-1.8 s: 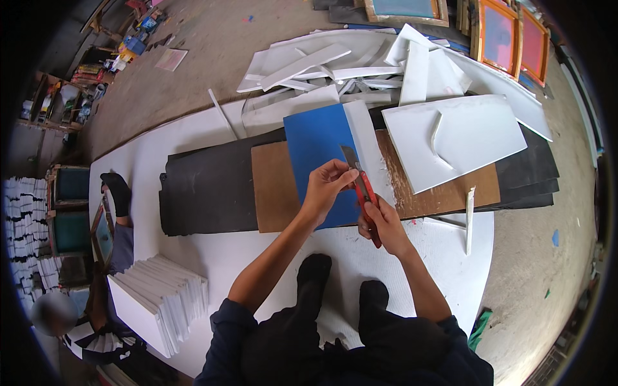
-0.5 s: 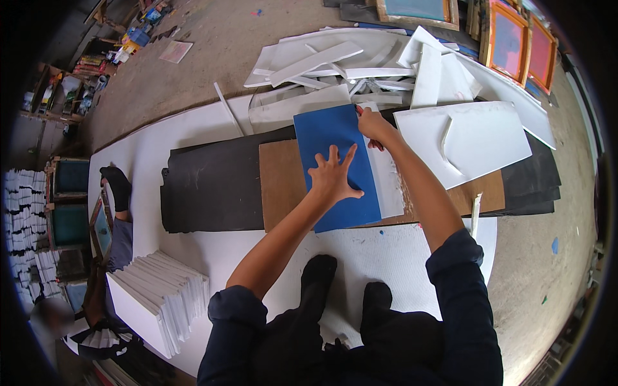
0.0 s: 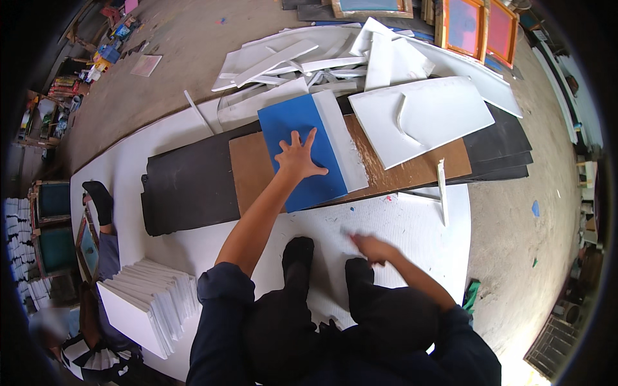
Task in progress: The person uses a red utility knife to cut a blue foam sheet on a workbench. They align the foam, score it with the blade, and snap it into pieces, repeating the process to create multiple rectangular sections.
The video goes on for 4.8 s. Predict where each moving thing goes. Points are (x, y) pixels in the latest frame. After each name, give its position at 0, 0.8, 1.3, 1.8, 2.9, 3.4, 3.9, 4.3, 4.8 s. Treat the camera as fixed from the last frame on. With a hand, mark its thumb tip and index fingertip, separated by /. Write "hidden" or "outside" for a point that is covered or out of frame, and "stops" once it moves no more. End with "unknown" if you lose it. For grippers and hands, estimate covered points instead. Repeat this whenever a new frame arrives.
red utility knife: (355, 240) (322, 108) (340, 119) (350, 119) (337, 158) (354, 209) (356, 213) (339, 117) (318, 106)
right hand: (355, 243)/(357, 245) (323, 109)/(327, 113) (335, 116)/(339, 106) (348, 130)/(351, 123) (342, 167)/(339, 153) (362, 230)/(361, 206) (364, 235)/(362, 210) (344, 129)/(343, 111) (322, 113)/(320, 101)

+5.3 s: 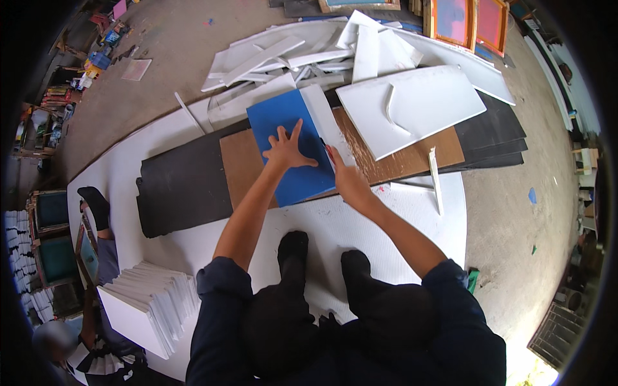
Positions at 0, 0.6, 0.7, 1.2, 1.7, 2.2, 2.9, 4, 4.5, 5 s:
red utility knife: (330, 154) (350, 201) (351, 202) (344, 139) (310, 101) (341, 186) (357, 205) (365, 140) (321, 116) (314, 110)
white foam board panel: (319, 140) (319, 140) (319, 140) (319, 140) (319, 140) (319, 140) (319, 140) (296, 141) (296, 155) (279, 155)
left hand: (314, 167)/(300, 120) (313, 167)/(301, 121) (313, 166)/(301, 120) (315, 168)/(302, 121) (315, 170)/(304, 122) (312, 166)/(299, 120) (312, 166)/(299, 124) (324, 180)/(307, 144) (318, 167)/(303, 132) (318, 163)/(302, 119)
right hand: (340, 170)/(335, 148) (356, 223)/(357, 197) (357, 224)/(358, 199) (353, 154)/(352, 130) (313, 109)/(312, 95) (349, 206)/(349, 183) (366, 222)/(367, 202) (365, 146)/(361, 146) (329, 125)/(325, 106) (319, 116)/(314, 103)

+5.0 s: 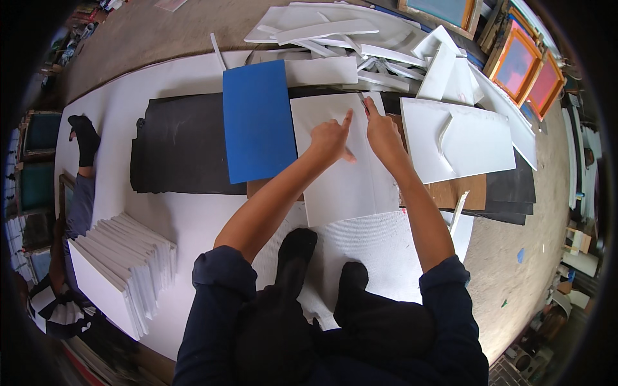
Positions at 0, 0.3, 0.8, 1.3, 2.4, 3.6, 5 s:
red utility knife: (368, 108) (365, 108) (363, 107) (369, 147) (373, 137) (383, 203) (572, 126)
white foam board panel: (341, 159) (341, 159) (341, 159) (341, 159) (341, 159) (341, 159) (418, 232)
left hand: (351, 164)/(348, 111) (351, 165)/(348, 112) (350, 168)/(348, 113) (347, 166)/(346, 112) (356, 192)/(359, 158) (356, 187)/(355, 155) (441, 138)/(433, 38)
right hand: (372, 116)/(370, 101) (371, 116)/(369, 100) (364, 120)/(366, 105) (376, 161)/(373, 143) (376, 146)/(378, 143) (389, 220)/(387, 196) (552, 120)/(553, 118)

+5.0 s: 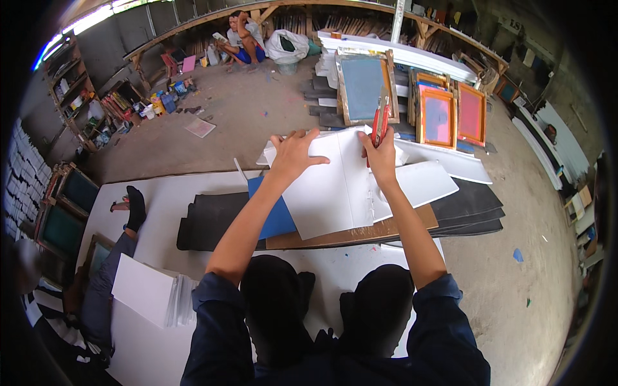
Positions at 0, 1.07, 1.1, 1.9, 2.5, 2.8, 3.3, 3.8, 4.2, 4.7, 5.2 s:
red utility knife: (380, 125) (376, 158) (376, 158) (373, 182) (363, 178) (361, 180) (359, 182) (358, 179) (361, 187) (361, 200) (354, 193)
white foam board panel: (323, 185) (323, 194) (323, 194) (329, 195) (329, 196) stops
left hand: (328, 164)/(316, 138) (327, 178)/(320, 160) (328, 178)/(321, 160) (344, 170)/(341, 162) (345, 169)/(342, 162) (344, 168)/(341, 161) (345, 169)/(342, 162) (349, 176)/(345, 168) (347, 178)/(343, 168) (349, 180)/(344, 171) (355, 184)/(347, 170)
right hand: (360, 133)/(375, 131) (378, 167)/(376, 155) (379, 167)/(377, 155) (375, 189)/(378, 189) (365, 190)/(372, 194) (364, 193)/(371, 196) (363, 200)/(368, 199) (360, 190)/(366, 192) (365, 200)/(371, 200) (364, 213)/(370, 212) (359, 203)/(362, 202)

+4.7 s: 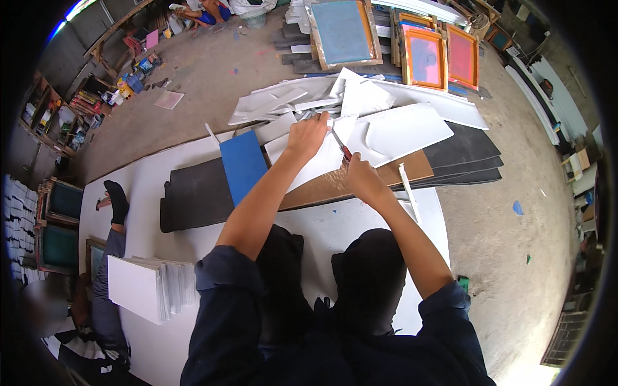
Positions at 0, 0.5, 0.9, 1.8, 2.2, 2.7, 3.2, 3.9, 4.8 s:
red utility knife: (345, 152) (337, 143) (338, 152) (335, 158) (332, 160) (336, 164) (339, 171) (331, 180) (341, 156)
white foam board panel: (307, 156) (304, 154) (303, 157) (301, 154) (298, 154) (301, 154) (304, 154) (297, 153) (263, 145)
left hand: (328, 129)/(321, 119) (336, 132)/(326, 118) (336, 134)/(324, 124) (332, 139)/(327, 127) (332, 136)/(325, 124) (332, 134)/(326, 122) (338, 139)/(332, 127) (333, 135)/(326, 123) (225, 115)/(222, 115)
right hand: (349, 166)/(356, 164) (342, 154)/(346, 153) (345, 167)/(348, 165) (335, 172)/(341, 167) (332, 168)/(339, 171) (339, 171)/(342, 172) (339, 174)/(341, 174) (332, 185)/(335, 184) (340, 170)/(345, 161)

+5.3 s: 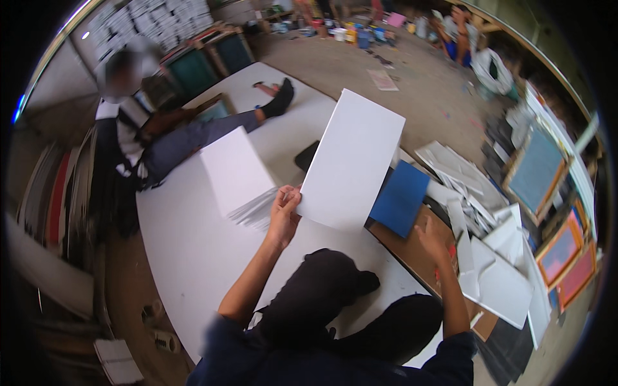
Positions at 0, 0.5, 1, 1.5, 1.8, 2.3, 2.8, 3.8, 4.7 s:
red utility knife: (446, 255) (446, 255) (446, 255) (446, 255) (455, 252) (490, 282) (488, 306) (482, 287) (477, 290)
blue rectangular sheet: (400, 198) (400, 198) (400, 198) (400, 198) (400, 198) (400, 198) (400, 198) (400, 198) (412, 191)
white foam board panel: (351, 160) (228, 159) (235, 165) stops
long white foam board: (498, 284) (498, 284) (498, 284) (498, 284) (498, 284) (498, 284) (492, 281) (467, 282) (464, 273)
flat white foam offcut strip: (462, 241) (462, 241) (462, 241) (462, 241) (462, 241) (460, 231) (450, 202) stops
thin curved foam sliver: (479, 279) (479, 279) (479, 279) (479, 279) (479, 279) (479, 279) (492, 290) (475, 346) (475, 346)
left hand: (298, 194)/(293, 189) (209, 198)/(211, 198) (265, 184)/(253, 171) (398, 233)/(400, 225) (415, 229)/(418, 224) (462, 279)/(467, 276) (460, 264)/(467, 241) (426, 236)/(432, 221) (386, 192)/(381, 185)
right hand: (418, 231)/(428, 215) (273, 177)/(275, 152) (328, 189)/(325, 175) (449, 269)/(459, 265) (441, 261)/(457, 254) (476, 289)/(485, 291) (475, 313)/(483, 316) (471, 292)/(478, 295) (437, 255)/(451, 248)

